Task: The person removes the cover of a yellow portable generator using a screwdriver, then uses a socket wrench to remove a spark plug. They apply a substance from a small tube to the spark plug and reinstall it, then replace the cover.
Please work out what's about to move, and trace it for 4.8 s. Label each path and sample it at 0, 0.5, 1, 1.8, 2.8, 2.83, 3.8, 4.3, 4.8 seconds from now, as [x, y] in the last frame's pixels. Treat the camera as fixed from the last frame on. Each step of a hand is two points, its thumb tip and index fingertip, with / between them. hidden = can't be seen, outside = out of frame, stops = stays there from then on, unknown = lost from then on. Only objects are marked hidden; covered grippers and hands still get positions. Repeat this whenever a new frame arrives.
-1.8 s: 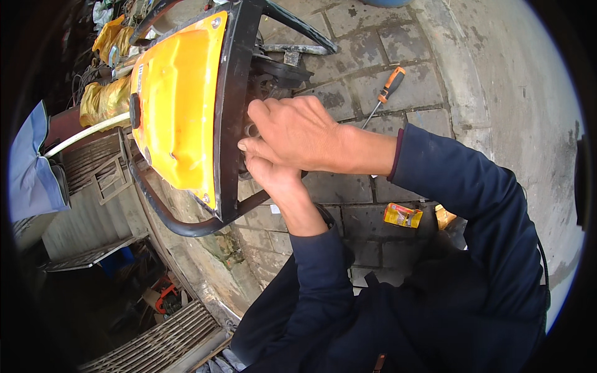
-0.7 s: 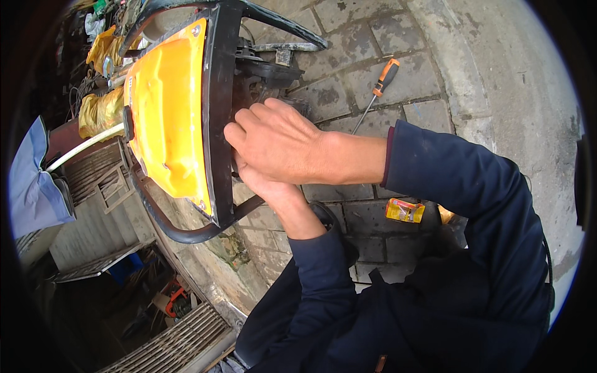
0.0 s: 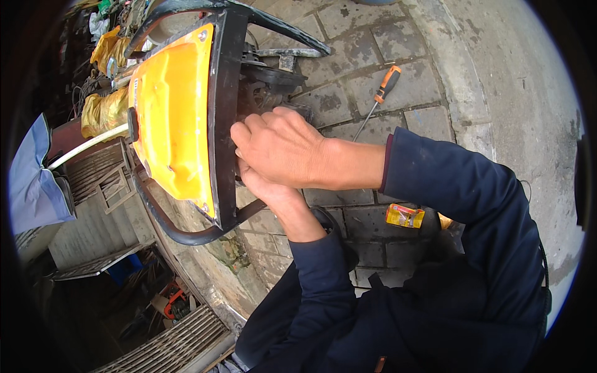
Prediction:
metal tubular socket wrench: hidden hidden [253, 148] [263, 137] [271, 134] [275, 132] [349, 98] [371, 125] [373, 129]
left hand: [242, 150]/[251, 132] [247, 149]/[251, 135] [252, 145]/[256, 132] [256, 141]/[259, 124] [254, 149]/[264, 125] [255, 149]/[265, 124] [240, 127]/[226, 123] [229, 159]/[224, 155] [312, 149]/[317, 144]
right hand: [257, 155]/[258, 143] [249, 155]/[253, 141] [256, 154]/[255, 142] [254, 151]/[257, 132] [297, 139]/[291, 126] [302, 136]/[298, 123] [381, 90]/[377, 88] [392, 114]/[392, 113] [390, 121]/[387, 112]

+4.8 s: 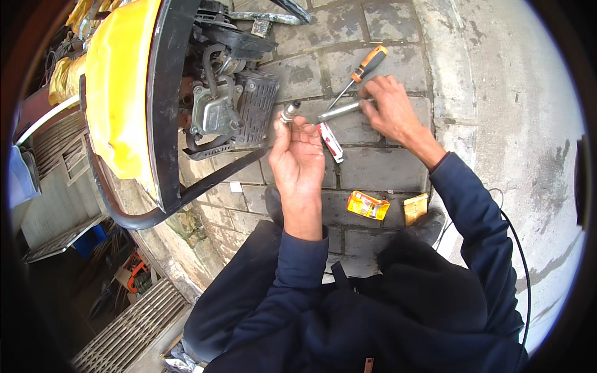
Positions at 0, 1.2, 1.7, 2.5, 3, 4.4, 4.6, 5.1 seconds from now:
spark plug: [290, 112] [332, 101] [332, 105] [328, 107] stops
left hand: [273, 125]/[279, 119] [325, 114]/[328, 109] [317, 112]/[329, 109] [317, 115]/[323, 105] stops
right hand: [365, 104]/[364, 93] [341, 99]/[335, 93] [338, 102]/[334, 97] [337, 110]/[329, 99] [335, 110]/[326, 99] [334, 108]/[325, 98] stops

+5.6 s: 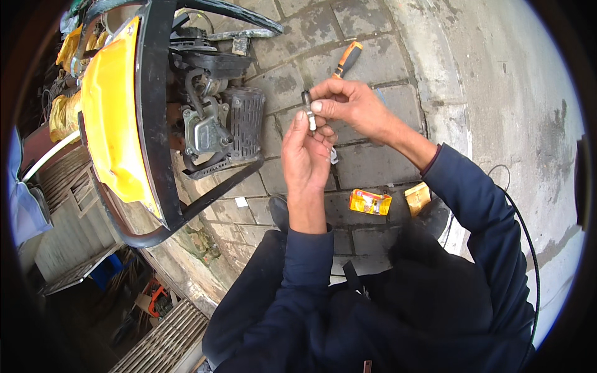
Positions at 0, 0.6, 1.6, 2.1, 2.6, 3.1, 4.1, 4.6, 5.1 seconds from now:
spark plug: [309, 110] [302, 113] [306, 113] [288, 113] [272, 120] [276, 115] stops
left hand: [295, 114]/[309, 112] [286, 113]/[306, 107] [290, 114]/[309, 110] [274, 115]/[297, 104] [259, 128]/[274, 110] [268, 124]/[280, 108] unknown
right hand: [314, 106]/[309, 101] [313, 112]/[304, 104] [313, 110]/[306, 105] [299, 117]/[296, 97] [295, 131]/[302, 119] [295, 128]/[303, 119] unknown

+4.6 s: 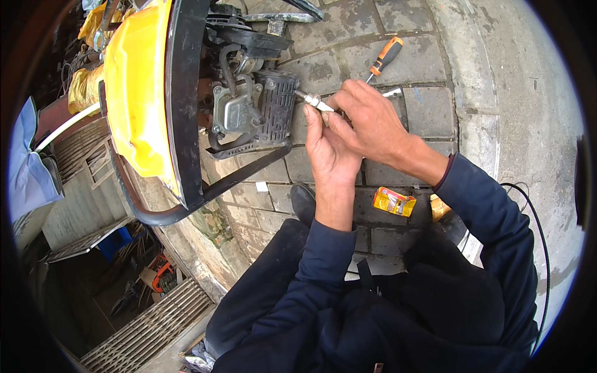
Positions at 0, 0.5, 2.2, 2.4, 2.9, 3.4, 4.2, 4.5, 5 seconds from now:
spark plug: [314, 101] [314, 101] [269, 69] [260, 95] [238, 105] [217, 95] hidden hidden hidden
right hand: [333, 117]/[341, 110] [333, 117]/[341, 110] [287, 85]/[297, 72] [275, 105]/[284, 94] [255, 115]/[260, 102] [224, 103]/[229, 95] [208, 95]/[200, 82] [208, 90]/[195, 76] [210, 100]/[203, 86]

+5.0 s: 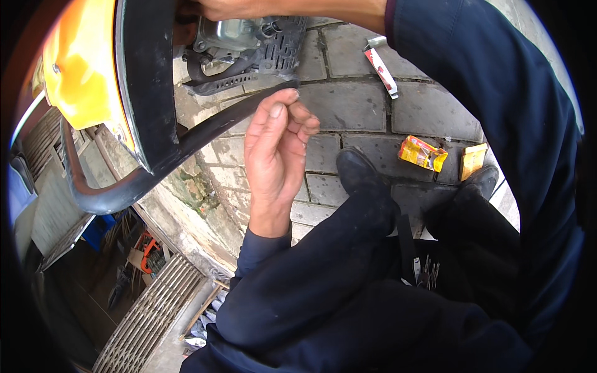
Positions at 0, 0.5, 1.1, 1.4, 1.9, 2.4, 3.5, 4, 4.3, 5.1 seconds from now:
right hand: [194, 7]/outside [188, 13]/[174, 1] [190, 13]/[177, 2] [193, 13]/outside [190, 17]/[181, 4] [193, 13]/[182, 4] [192, 12]/outside [192, 15]/[182, 1] [191, 17]/[180, 5] [195, 17]/[186, 5]

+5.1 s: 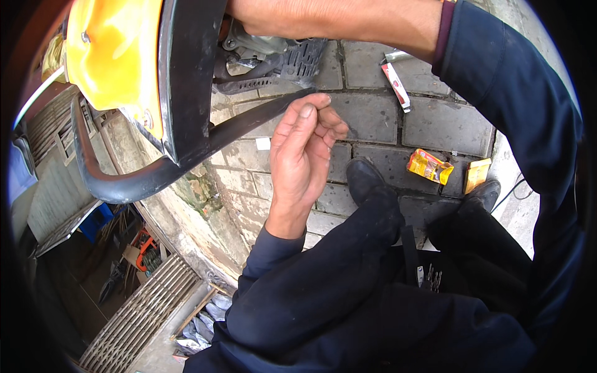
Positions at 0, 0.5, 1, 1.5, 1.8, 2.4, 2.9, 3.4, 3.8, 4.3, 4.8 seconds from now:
right hand: [230, 14]/[222, 1] [232, 12]/[225, 0] [240, 12]/[235, 0] [244, 12]/[239, 2] [246, 14]/[241, 4] [247, 15]/[245, 6] [249, 11]/[246, 3] [235, 16]/[212, 3] [231, 19]/[210, 7] [233, 18]/[212, 6] [235, 15]/[219, 7]

